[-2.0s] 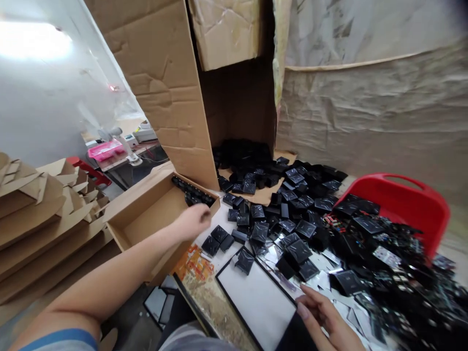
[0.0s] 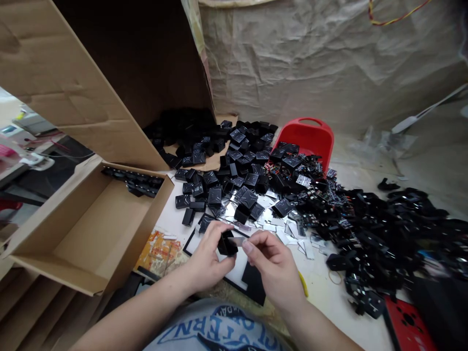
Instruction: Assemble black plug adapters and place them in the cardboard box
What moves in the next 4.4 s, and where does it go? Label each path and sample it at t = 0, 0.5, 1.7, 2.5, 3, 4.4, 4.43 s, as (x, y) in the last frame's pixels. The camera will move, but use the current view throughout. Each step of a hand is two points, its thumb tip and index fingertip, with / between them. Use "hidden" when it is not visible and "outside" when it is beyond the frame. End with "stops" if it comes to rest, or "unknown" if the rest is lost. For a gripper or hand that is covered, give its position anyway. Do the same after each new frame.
black adapter housing: (227, 244) (226, 244) (219, 239) (221, 255) (218, 257) (231, 252) (231, 252)
small circuit board: hidden hidden (235, 226) (238, 249) (237, 244) (242, 247) (242, 247)
left hand: (229, 255)/(235, 228) (228, 252)/(233, 235) (234, 240)/(237, 232) (238, 261)/(237, 256) (238, 257)/(240, 251) (236, 262)/(240, 241) (236, 262)/(241, 241)
right hand: (244, 242)/(247, 249) (232, 247)/(237, 252) (251, 239)/(247, 246) (247, 259)/(244, 257) (245, 249)/(249, 253) (252, 243)/(253, 252) (251, 243)/(252, 252)

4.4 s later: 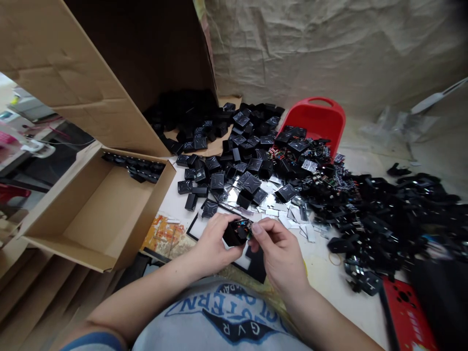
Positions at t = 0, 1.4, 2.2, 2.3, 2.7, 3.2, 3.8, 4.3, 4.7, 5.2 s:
black adapter housing: (233, 234) (248, 232) (243, 238) (243, 241) (239, 244) (242, 246) (243, 254) (220, 241) (133, 185) (230, 228)
black plug cap with prongs: hidden (342, 242) (263, 237) (268, 234) (250, 245) (257, 248) hidden hidden hidden hidden
left hand: (238, 243)/(243, 224) (252, 238)/(256, 220) (254, 258)/(252, 230) (251, 255)/(255, 230) (237, 255)/(252, 233) (241, 254)/(257, 226) (236, 265)/(252, 233) (217, 249)/(225, 226) (146, 192)/(137, 179) (224, 236)/(236, 212)
right hand: (254, 225)/(254, 234) (347, 240)/(354, 239) (263, 234)/(253, 227) (268, 228)/(257, 224) (260, 248)/(243, 230) (267, 251)/(255, 235) (254, 256)/(244, 241) (236, 234)/(228, 212) (223, 228)/(217, 212) (247, 232)/(230, 216)

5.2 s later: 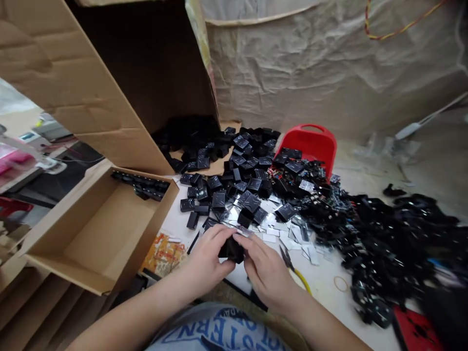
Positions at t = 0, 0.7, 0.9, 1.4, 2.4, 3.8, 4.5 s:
black adapter housing: (231, 249) (236, 261) (235, 262) (239, 270) (224, 257) (127, 192) hidden
black plug cap with prongs: hidden (259, 255) (250, 260) hidden hidden hidden hidden
left hand: (225, 257)/(237, 232) (237, 269)/(244, 243) (237, 271)/(244, 250) (231, 279)/(242, 259) (238, 261)/(232, 248) (125, 187)/(126, 191) (143, 184)/(145, 187)
right hand: (248, 253)/(231, 237) (265, 258)/(251, 246) (262, 263)/(247, 251) (252, 275)/(240, 258) (221, 280)/(227, 247) unknown

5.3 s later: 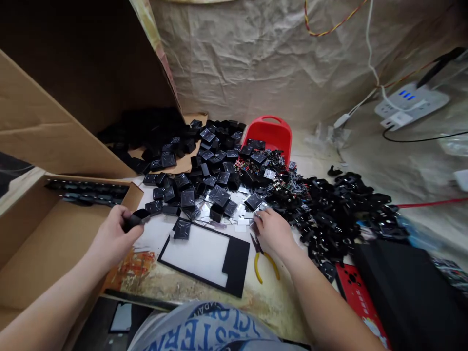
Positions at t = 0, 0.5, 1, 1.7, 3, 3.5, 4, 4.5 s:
black adapter housing: (132, 223) (205, 239) (202, 249) (203, 246) (206, 249) (210, 250) (214, 252) (206, 248)
small metal plate: (257, 216) (248, 225) (215, 241) (207, 245) hidden hidden hidden hidden
left hand: (144, 226)/(134, 219) (204, 249)/(209, 224) (209, 250)/(202, 244) (205, 254)/(208, 233) (210, 257)/(213, 240) (208, 259)/(216, 241) (208, 265)/(221, 246) (212, 257)/(212, 238)
right hand: (257, 218)/(256, 220) (251, 220)/(252, 224) (224, 240)/(226, 244) (213, 247)/(206, 254) (204, 255)/(213, 247) (213, 250)/(214, 252) (212, 253)/(218, 251) (211, 243)/(213, 244)

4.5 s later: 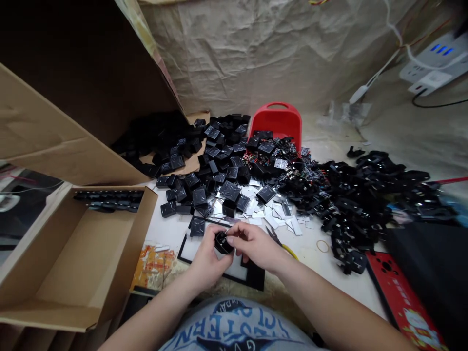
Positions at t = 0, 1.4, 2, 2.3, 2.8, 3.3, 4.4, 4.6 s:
black adapter housing: (223, 243) (211, 245) (214, 250) (214, 256) (214, 258) (216, 254) (225, 249) (224, 249)
small circuit board: hidden (226, 237) (230, 240) (231, 244) (228, 243) (236, 245) (231, 244) (230, 244)
left hand: (229, 251)/(228, 232) (225, 239)/(225, 237) (230, 249)/(230, 243) (233, 255)/(232, 248) (228, 252)/(230, 241) (229, 250)/(233, 242) (232, 257)/(230, 236) (229, 256)/(228, 234)
right hand: (227, 238)/(229, 238) (254, 250)/(246, 253) (243, 247)/(243, 246) (235, 250)/(236, 249) (236, 244)/(229, 235) (244, 238)/(243, 243) (238, 239)/(242, 250) (236, 241)/(239, 252)

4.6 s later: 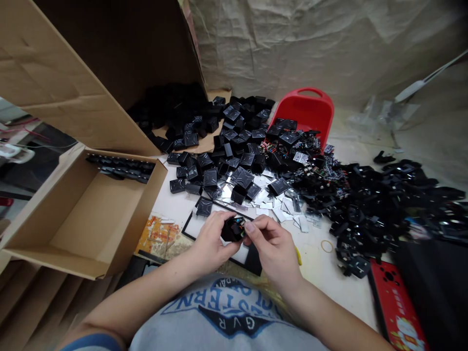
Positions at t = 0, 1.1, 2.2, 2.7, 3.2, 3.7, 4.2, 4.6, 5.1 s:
black adapter housing: (231, 230) (246, 241) (230, 234) (233, 235) (236, 246) (233, 249) (234, 232) (108, 176) (94, 179)
left hand: (235, 237)/(238, 217) (245, 245)/(257, 230) (246, 244)/(245, 214) (234, 245)/(244, 221) (229, 255)/(244, 221) (226, 261)/(239, 223) (236, 243)/(240, 219) (121, 185)/(113, 172) (97, 174)/(93, 178)
right hand: (248, 224)/(248, 235) (251, 239)/(241, 218) (251, 219)/(244, 214) (253, 234)/(238, 222) (249, 250)/(236, 232) (245, 256)/(231, 237) (237, 221)/(233, 220) (217, 219)/(216, 201) unknown

